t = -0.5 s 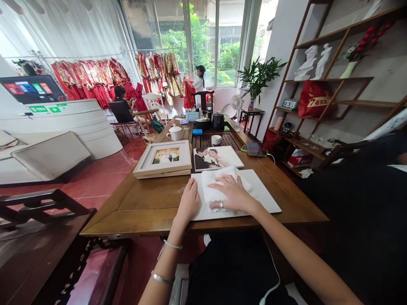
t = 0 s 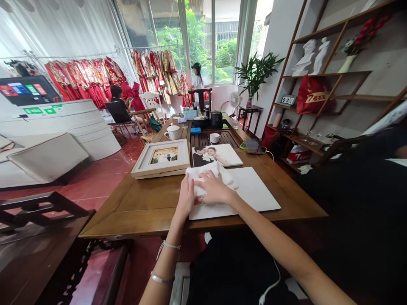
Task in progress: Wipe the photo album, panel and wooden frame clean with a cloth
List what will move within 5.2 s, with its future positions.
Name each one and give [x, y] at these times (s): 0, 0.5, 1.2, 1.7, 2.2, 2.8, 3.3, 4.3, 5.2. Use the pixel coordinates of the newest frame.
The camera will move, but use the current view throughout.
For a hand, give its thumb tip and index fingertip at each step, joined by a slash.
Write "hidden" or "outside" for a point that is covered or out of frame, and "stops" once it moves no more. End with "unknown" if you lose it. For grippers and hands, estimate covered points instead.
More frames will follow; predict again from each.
white cloth: [210, 179] [230, 205] [252, 174] [263, 198] [247, 173] [262, 200] [247, 172] [247, 181] [244, 198]
left hand: [190, 179]/[188, 172] [201, 186]/[202, 181] [202, 189]/[201, 182] stops
right hand: [195, 202]/[190, 185] [217, 228]/[212, 208] [237, 185]/[238, 172] [255, 219]/[250, 197] [239, 188]/[237, 170] [263, 222]/[250, 206] [234, 177]/[233, 167] [233, 191]/[229, 176] [242, 219]/[225, 198]

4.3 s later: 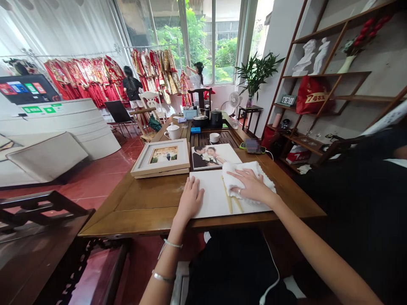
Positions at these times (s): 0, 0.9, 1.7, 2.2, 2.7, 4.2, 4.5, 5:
white cloth: [246, 180] [243, 198] [224, 189] [228, 183] [219, 181] [223, 205] [235, 197] [250, 173]
left hand: [202, 190]/[201, 181] [202, 190]/[200, 181] [200, 190]/[201, 180] [202, 189]/[202, 181] [199, 187]/[201, 180] [190, 180]/[199, 181] [202, 188]/[203, 183] [202, 190]/[202, 183]
right hand: [233, 191]/[229, 176] [241, 219]/[225, 198] [220, 209]/[209, 192] [215, 197]/[212, 182] [208, 196]/[203, 181] [220, 227]/[202, 210] [235, 214]/[224, 199] [237, 180]/[236, 168]

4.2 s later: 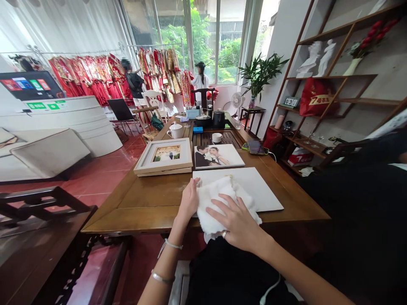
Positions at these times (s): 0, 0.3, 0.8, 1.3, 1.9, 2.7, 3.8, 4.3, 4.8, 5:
white cloth: [225, 205] [238, 197] [253, 174] [267, 199] [253, 173] [260, 187] [254, 191] [232, 173] [239, 202] [238, 197]
left hand: [193, 179]/[201, 180] [204, 188]/[205, 182] stops
right hand: [222, 227]/[205, 210] [238, 214]/[226, 199] [239, 181]/[238, 169] [259, 215]/[250, 197] [240, 180]/[238, 170] [248, 196]/[245, 185] [246, 205]/[239, 190] [222, 180]/[221, 171] [237, 222]/[225, 205] [235, 215]/[225, 199]

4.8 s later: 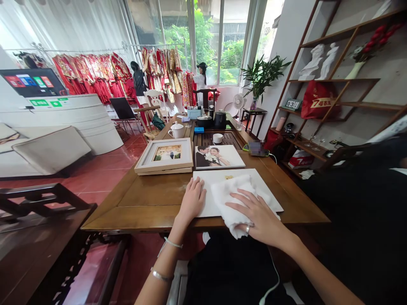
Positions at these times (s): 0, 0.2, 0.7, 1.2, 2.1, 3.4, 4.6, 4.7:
white cloth: [239, 202] [239, 198] [233, 175] [225, 195] [220, 179] [217, 176] [213, 184] [217, 192]
left hand: [204, 190]/[204, 183] [204, 190]/[205, 183] [204, 190]/[204, 183] [201, 189]/[205, 183] [200, 187]/[205, 181] [199, 188]/[204, 181] [194, 179]/[192, 172] [191, 178]/[191, 172]
right hand: [237, 223]/[225, 205] [235, 216]/[225, 199] [219, 183]/[219, 173] [223, 216]/[214, 200] [206, 190]/[205, 178] [206, 189]/[204, 177] [201, 202]/[197, 188] [203, 212]/[197, 197]

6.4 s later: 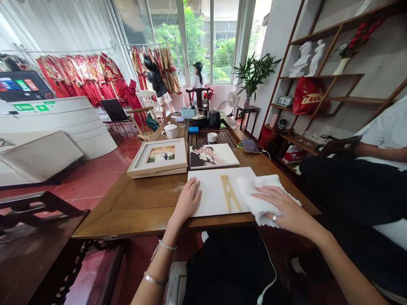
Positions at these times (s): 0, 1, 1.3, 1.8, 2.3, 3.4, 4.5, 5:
white cloth: [265, 198] [259, 203] [249, 177] [240, 180] [252, 187] [229, 196] [226, 194] [207, 174]
left hand: [200, 191]/[201, 183] [200, 191]/[201, 183] [200, 191]/[201, 182] [200, 191]/[201, 183] [200, 191]/[201, 183] [200, 191]/[201, 183] [199, 190]/[199, 180] [190, 181]/[190, 174]
right hand: [263, 212]/[251, 197] [258, 218]/[244, 202] [238, 182]/[234, 173] [233, 189]/[224, 178] [247, 197]/[238, 185] [234, 212]/[217, 199] [231, 210]/[213, 196] [198, 188]/[191, 177]

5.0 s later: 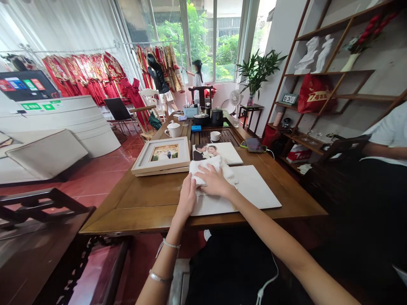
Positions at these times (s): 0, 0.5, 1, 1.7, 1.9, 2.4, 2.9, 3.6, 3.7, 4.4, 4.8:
white cloth: [211, 173] [229, 203] [261, 182] [256, 189] [256, 188] [255, 183] [259, 191] [257, 190] [262, 197] [257, 179] [257, 184]
left hand: [194, 180]/[194, 172] [199, 182]/[203, 180] [205, 189]/[204, 181] stops
right hand: [202, 187]/[194, 176] [238, 222]/[218, 211] [251, 193]/[243, 179] [270, 209]/[249, 196] [264, 202]/[249, 190] [247, 191]/[241, 182] [250, 193]/[248, 192] [251, 191]/[246, 183] [259, 198]/[251, 191] [250, 180]/[248, 170] [248, 186]/[245, 174]

